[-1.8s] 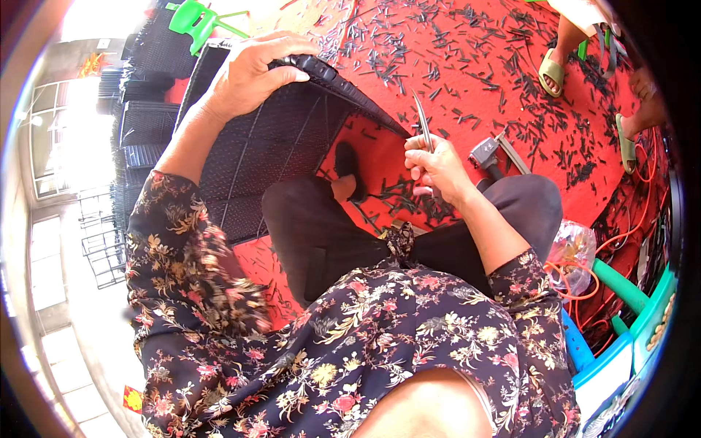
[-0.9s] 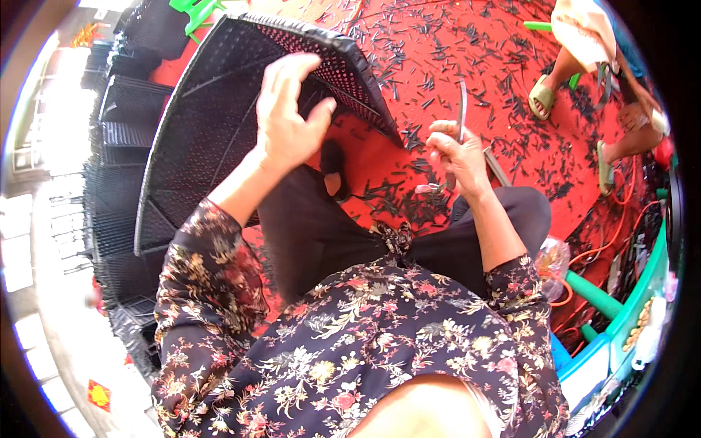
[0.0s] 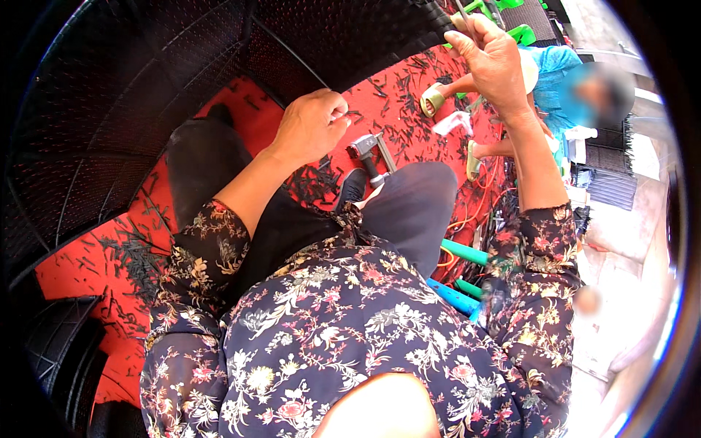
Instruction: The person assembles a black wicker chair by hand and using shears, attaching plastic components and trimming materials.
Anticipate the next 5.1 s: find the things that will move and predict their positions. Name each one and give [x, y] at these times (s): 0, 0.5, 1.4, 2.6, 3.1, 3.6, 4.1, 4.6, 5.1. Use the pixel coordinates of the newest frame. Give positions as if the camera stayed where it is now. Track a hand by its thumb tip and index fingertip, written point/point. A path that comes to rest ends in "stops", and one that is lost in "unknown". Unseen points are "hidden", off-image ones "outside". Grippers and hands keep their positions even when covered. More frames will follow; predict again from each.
black wicker chair: [175, 71] [169, 80] [170, 74] [177, 70] [173, 68] [170, 69] [172, 67] [160, 88] [185, 48]
curved metal blade tool with ribbon: [469, 24] [455, 35] [464, 32] [478, 39] [468, 45] [462, 59] [459, 59] [453, 61] [462, 53]
left hand: [343, 120]/[337, 114] [338, 125]/[331, 117] [340, 114]/[333, 110] [347, 118]/[337, 112] [340, 116]/[333, 111] [401, 25]/[400, 31] [407, 24]/[404, 25] [405, 30]/[399, 30] [379, 40]/[360, 47]
right hand: [449, 35]/[449, 27] [434, 44]/[441, 42] [415, 36]/[430, 38] [440, 41]/[442, 32] [430, 50]/[436, 38] [432, 43]/[431, 39] [433, 43]/[427, 37] [420, 54]/[421, 40] [415, 45]/[415, 26]

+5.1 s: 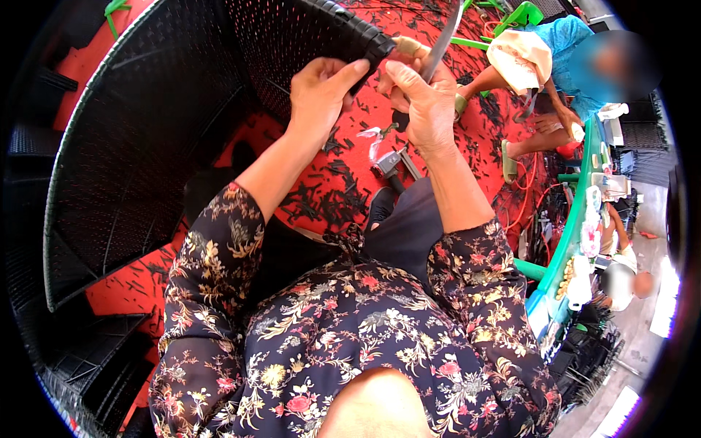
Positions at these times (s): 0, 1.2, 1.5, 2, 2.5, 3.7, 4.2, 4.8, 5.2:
black wicker chair: [203, 104] [209, 102] [214, 106] [218, 109] [227, 118] [203, 183] stops
curved metal blade tool with ribbon: [435, 58] [371, 147] [358, 149] [351, 148] [341, 150] [305, 168] [299, 171] stops
left hand: [363, 67]/[351, 77] [294, 36]/[294, 36] [282, 40]/[279, 41] [276, 3]/[274, 30] [261, 82]/[284, 43] [194, 230]/[200, 180] [217, 246]/[191, 195] [204, 230]/[183, 198] [195, 213]/[182, 192]
right hand: [390, 63]/[388, 46] [355, 153]/[354, 154] [342, 159]/[341, 157] [334, 158]/[333, 158] [323, 159]/[322, 157] [288, 181]/[287, 183] [281, 184]/[281, 188] [276, 188]/[275, 191] [277, 187]/[275, 189]

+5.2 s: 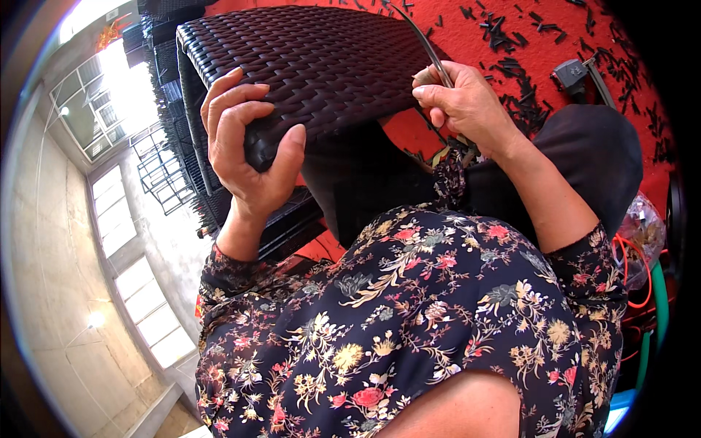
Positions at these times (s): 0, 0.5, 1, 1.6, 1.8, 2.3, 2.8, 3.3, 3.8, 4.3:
black wicker chair: [294, 93] [277, 89] [273, 80] [257, 85] [242, 88] [248, 96] [247, 100] [266, 94] [276, 96] [293, 76]
curved metal blade tool with ribbon: [440, 70] [447, 60] [471, 53] [493, 50] [511, 47] [426, 3] [476, 2] hidden hidden hidden
left hand: [295, 128]/[271, 109] [325, 124]/[230, 72] [312, 113]/[283, 58] [289, 116]/[286, 49] [209, 105]/[272, 28] [356, 58]/outside [449, 80]/outside [472, 70]/outside [414, 73]/[360, 30] [408, 77]/[388, 50]
right hand: [418, 89]/[418, 93] [427, 80]/[430, 83] [450, 66]/[452, 67] [474, 63]/[474, 63] [491, 56]/[491, 54] [391, 33]/[395, 27] [422, 31]/[440, 19] [638, 78]/[626, 53] unknown

